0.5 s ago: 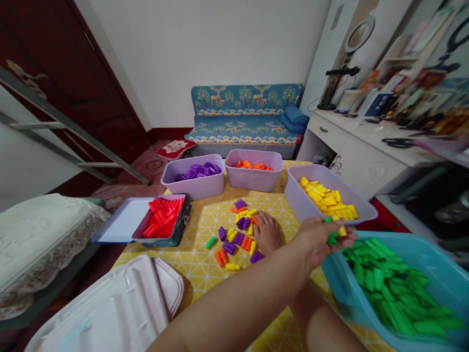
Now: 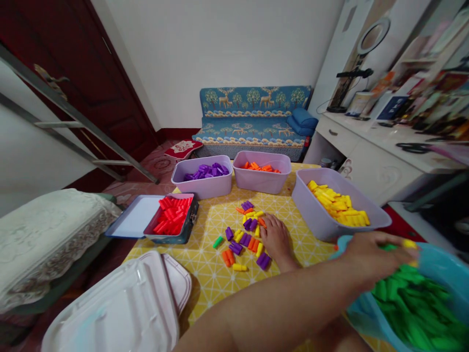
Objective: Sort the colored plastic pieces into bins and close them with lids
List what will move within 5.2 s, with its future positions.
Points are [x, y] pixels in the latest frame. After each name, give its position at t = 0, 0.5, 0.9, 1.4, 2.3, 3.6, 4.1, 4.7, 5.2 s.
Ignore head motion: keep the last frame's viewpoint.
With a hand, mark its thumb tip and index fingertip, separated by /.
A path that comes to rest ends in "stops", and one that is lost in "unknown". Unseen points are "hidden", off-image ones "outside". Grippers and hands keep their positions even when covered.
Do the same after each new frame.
yellow plastic piece: [410, 244] [317, 211] [277, 196] stops
purple plastic block: [264, 260] [264, 260] [264, 260] [264, 260] [264, 260] [264, 260] [264, 260] [268, 247] hidden
left hand: [438, 268]/[418, 257] [312, 192]/[310, 184] [224, 237]/[231, 224] [236, 229]/[239, 221] [236, 230]/[240, 223] [237, 231]/[241, 223] [237, 231]/[241, 224] [236, 232]/[240, 224] [237, 229]/[233, 217]
right hand: [264, 227]/[261, 218] [264, 227]/[262, 219] [263, 227]/[261, 219] [264, 226]/[261, 216] [258, 230]/[259, 230] [237, 216]/[238, 212] [254, 206]/[253, 203] [269, 251]/[263, 242] [242, 216]/[243, 202]

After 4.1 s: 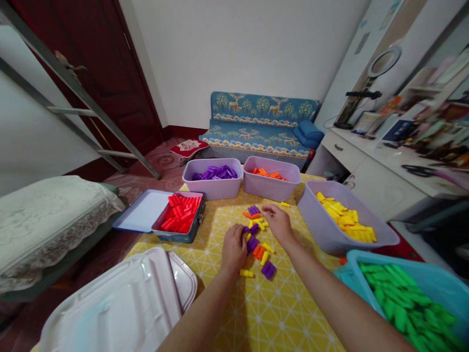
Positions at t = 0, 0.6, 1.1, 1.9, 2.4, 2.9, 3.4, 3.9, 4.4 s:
purple plastic block: [269, 270] [274, 254] hidden hidden hidden hidden hidden hidden hidden
left hand: [244, 235]/[248, 228] [243, 236]/[248, 228] [244, 233]/[241, 220] [245, 233]/[245, 226] stops
right hand: [264, 211]/[262, 208] [276, 258]/[270, 249] [249, 221]/[250, 206] [270, 240]/[267, 228] [264, 236]/[262, 235] [257, 200]/[254, 193] [282, 211]/[278, 205] [271, 229]/[267, 223] [278, 244]/[277, 232]

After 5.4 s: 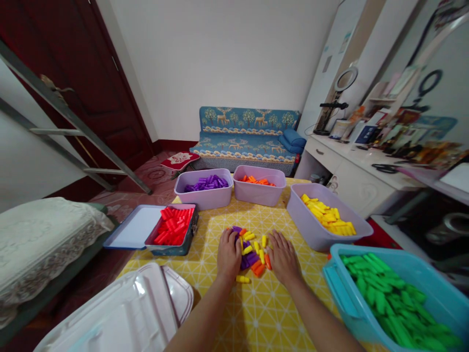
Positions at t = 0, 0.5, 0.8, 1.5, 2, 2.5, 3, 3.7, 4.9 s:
left hand: [238, 239]/[240, 233] [230, 239]/[232, 232] [236, 244]/[240, 240] [240, 253]/[249, 242] [242, 248]/[247, 242] [241, 243]/[245, 238] [241, 243]/[246, 238] [242, 243]/[245, 238] [244, 246]/[245, 242]
right hand: [271, 247]/[269, 234] [270, 248]/[269, 235] [270, 248]/[269, 235] [271, 249]/[269, 235] [271, 248]/[270, 236] [271, 240]/[266, 233] [258, 251]/[256, 248] [273, 239]/[270, 238] [273, 242]/[271, 231]

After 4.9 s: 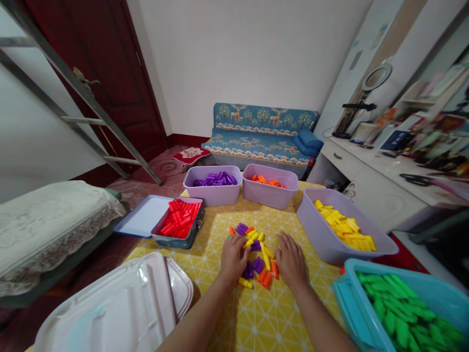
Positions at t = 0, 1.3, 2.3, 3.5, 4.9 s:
purple plastic piece: hidden [254, 244] [230, 183] hidden hidden
left hand: [249, 247]/[250, 243] [258, 257]/[257, 254] [235, 186]/[232, 182] [239, 240]/[242, 232] [248, 241]/[245, 238]

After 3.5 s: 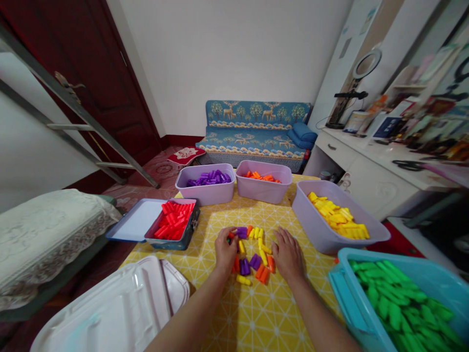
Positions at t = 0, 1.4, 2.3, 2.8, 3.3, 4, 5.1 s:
bunch of orange plastic pieces: [232, 235] [240, 234] [242, 236] [243, 232] [253, 167] hidden hidden
left hand: [234, 238]/[237, 230] [242, 238]/[240, 235] [248, 238]/[241, 237] [249, 233]/[243, 231] [243, 187]/[244, 180] [229, 234]/[234, 231] [229, 233]/[235, 232]
right hand: [276, 242]/[274, 231] [276, 242]/[275, 231] [276, 242]/[274, 231] [277, 243]/[274, 231] [277, 243]/[275, 231] [277, 242]/[274, 234] [270, 243]/[265, 235]

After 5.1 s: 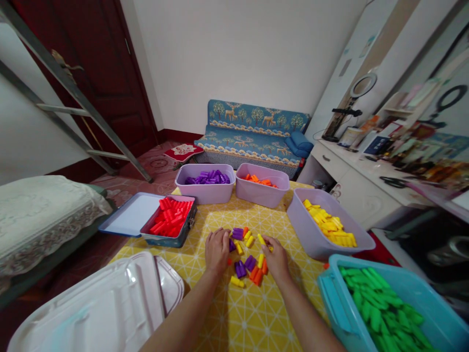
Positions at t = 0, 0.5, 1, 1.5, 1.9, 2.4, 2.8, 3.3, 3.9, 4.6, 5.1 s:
yellow plastic piece: [261, 240] [275, 227] [283, 218] [265, 220] [265, 220] [265, 220] [265, 220] [265, 220] [257, 224] hidden hidden
pair of yellow plastic pieces: hidden [267, 251] [267, 251] [266, 251] [265, 251] [313, 222] [281, 244] hidden hidden hidden hidden
orange plastic piece: [245, 232] [245, 232] [245, 232] [245, 232] [245, 232] [245, 232] [245, 232] [245, 232] [245, 232] [241, 238] [255, 234]
right hand: [265, 245]/[261, 237] [275, 230]/[276, 227] [297, 223]/[296, 222] [265, 253]/[266, 246] [265, 253]/[264, 251] [312, 210]/[309, 217] [274, 233]/[280, 233] [294, 218]/[293, 217] [251, 227]/[252, 221] [244, 241]/[241, 237] [257, 230]/[257, 237]

